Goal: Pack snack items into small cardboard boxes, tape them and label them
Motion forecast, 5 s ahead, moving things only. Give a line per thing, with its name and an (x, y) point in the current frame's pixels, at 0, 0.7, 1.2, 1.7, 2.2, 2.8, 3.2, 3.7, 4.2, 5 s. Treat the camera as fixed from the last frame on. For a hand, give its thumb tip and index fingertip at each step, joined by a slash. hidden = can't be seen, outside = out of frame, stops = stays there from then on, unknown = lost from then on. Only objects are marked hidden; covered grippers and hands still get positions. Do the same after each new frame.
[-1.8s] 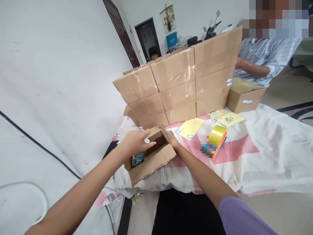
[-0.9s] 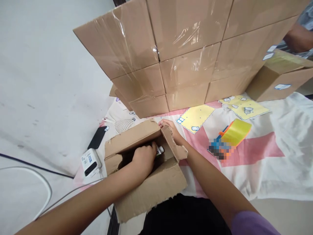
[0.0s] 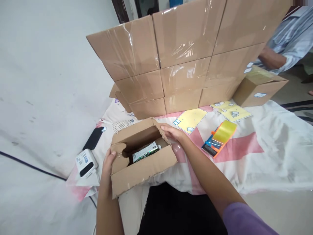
small brown cardboard box: (142, 155) (141, 156) (141, 154) (143, 156) (143, 156) (136, 161) (133, 164) (129, 171) (126, 175) (130, 171)
green and white snack pack: (145, 153) hidden hidden hidden hidden (142, 162) (137, 163) hidden hidden hidden
strip of used yellowish clear tape: hidden hidden (141, 150) (144, 152) (146, 153) hidden hidden hidden hidden (126, 172)
left hand: (117, 149)/(118, 145) (114, 147)/(117, 146) (114, 149)/(116, 147) (118, 150)/(122, 145) (134, 154)/(137, 147) (124, 170)/(123, 169) (121, 176)/(106, 179) (123, 178)/(109, 181) (120, 178)/(108, 185) (125, 170)/(137, 178)
right hand: (159, 128)/(154, 130) (170, 142)/(154, 128) (160, 138)/(157, 131) (160, 136)/(157, 133) (160, 142)/(157, 144) (154, 171)/(153, 177) (151, 179)/(150, 180) (126, 172)/(134, 178) (130, 171)/(133, 173) (135, 168)/(140, 173)

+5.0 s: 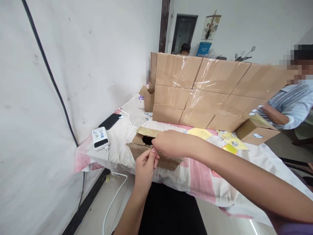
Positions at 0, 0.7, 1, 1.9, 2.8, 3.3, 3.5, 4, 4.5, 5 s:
strip of used yellowish clear tape: (152, 150) (156, 150) (158, 151) (161, 154) (163, 157) (164, 157) (164, 157) (163, 158) stops
left hand: (155, 147)/(158, 159) (155, 150)/(155, 162) (156, 149)/(161, 164) (168, 155)/(167, 169) (173, 155)/(178, 167) (174, 155)/(178, 167) (175, 156)/(177, 167) (174, 157)/(176, 170) (175, 160)/(175, 173) (174, 161)/(173, 173)
right hand: (162, 149)/(163, 154) (159, 144)/(165, 149) (164, 150)/(173, 156) (164, 149)/(174, 152) (180, 157)/(185, 162) (180, 153)/(186, 154) (181, 152)/(187, 151) (181, 156)/(187, 163) (179, 156)/(187, 160) (178, 155)/(187, 156)

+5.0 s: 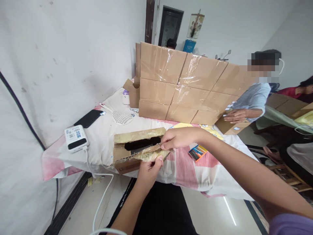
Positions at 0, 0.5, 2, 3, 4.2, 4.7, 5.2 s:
strip of used yellowish clear tape: (151, 155) (152, 156) (154, 154) (154, 154) (143, 156) (143, 157) (142, 161)
left hand: (160, 156)/(159, 167) (162, 158)/(160, 166) (167, 156)/(167, 165) (162, 156)/(164, 166) (140, 149)/(139, 164) (136, 153)/(138, 168) (133, 156)/(136, 169)
right hand: (164, 149)/(173, 150) (163, 148)/(173, 148) (170, 143)/(179, 147) (172, 143)/(176, 145) (139, 141)/(144, 146) stops

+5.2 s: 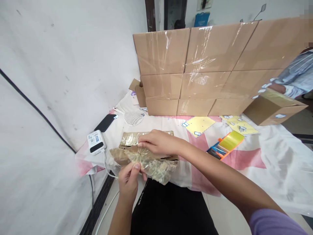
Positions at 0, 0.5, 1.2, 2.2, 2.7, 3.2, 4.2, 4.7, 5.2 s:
small brown cardboard box: (145, 152) (145, 154) (145, 155) (143, 156) (144, 158) (145, 159) (146, 158) (146, 160) (146, 151)
strip of used yellowish clear tape: (149, 166) (149, 165) (144, 173) (140, 177) (142, 173) (142, 172) (140, 174) stops
left hand: (138, 161)/(143, 175) (136, 152)/(136, 169) (128, 158)/(131, 176) (115, 160)/(121, 177) (115, 160)/(122, 171) (116, 161)/(121, 173) (110, 164)/(114, 173) (101, 170)/(125, 162) (123, 168)/(129, 167)
right hand: (140, 145)/(148, 149) (137, 154)/(142, 153) (131, 157)/(131, 159) (119, 163)/(122, 163) (120, 155)/(121, 159) (121, 151)/(124, 155) (118, 144)/(122, 145) (124, 158)/(125, 152) (130, 141)/(132, 138)

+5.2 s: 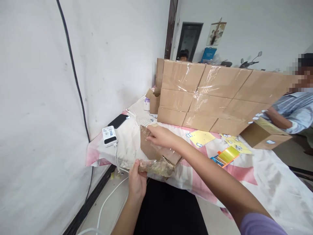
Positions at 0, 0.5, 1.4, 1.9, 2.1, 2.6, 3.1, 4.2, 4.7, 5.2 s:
small brown cardboard box: (157, 149) (158, 146) (159, 146) (159, 146) (159, 146) (162, 144) stops
strip of used yellowish clear tape: (150, 167) (150, 177) (147, 177) (147, 181) (149, 183) (136, 181) (155, 216) (159, 213) (160, 197) (158, 198)
left hand: (139, 158)/(142, 160) (130, 184)/(155, 166) (161, 175)/(162, 176) (161, 182)/(159, 180) (160, 186)/(159, 180) (152, 196)/(150, 191) (141, 202)/(145, 196) (156, 185)/(159, 186) (158, 185)/(159, 180) (153, 185)/(160, 176)
right hand: (148, 137)/(149, 135) (167, 155)/(165, 141) (179, 160)/(175, 167) (177, 158)/(175, 166) (178, 157)/(175, 165) (177, 162)/(178, 157) (147, 192)/(147, 189) (164, 180)/(158, 183) (162, 185)/(164, 183) (162, 180)/(165, 177)

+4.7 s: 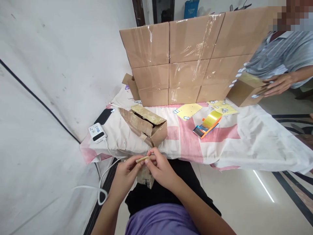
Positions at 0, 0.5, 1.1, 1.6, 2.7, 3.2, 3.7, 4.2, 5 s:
strip of used yellowish clear tape: (144, 171) (143, 172) (142, 169) (141, 168) (134, 161) (99, 111) (137, 98) stops
left hand: (143, 162)/(146, 158) (139, 163)/(146, 155) (136, 165)/(141, 160) (139, 168)/(142, 160) (136, 163)/(138, 153) (98, 117)/(100, 120) (133, 93)/(134, 95) (114, 108)/(116, 108) (122, 105)/(132, 109)
right hand: (145, 161)/(147, 159) (145, 157)/(150, 154) (143, 161)/(149, 158) (144, 160)/(151, 161) (138, 155)/(145, 155) (138, 165)/(138, 167) (134, 169)/(133, 167) (143, 165)/(142, 163) (208, 129)/(220, 123)

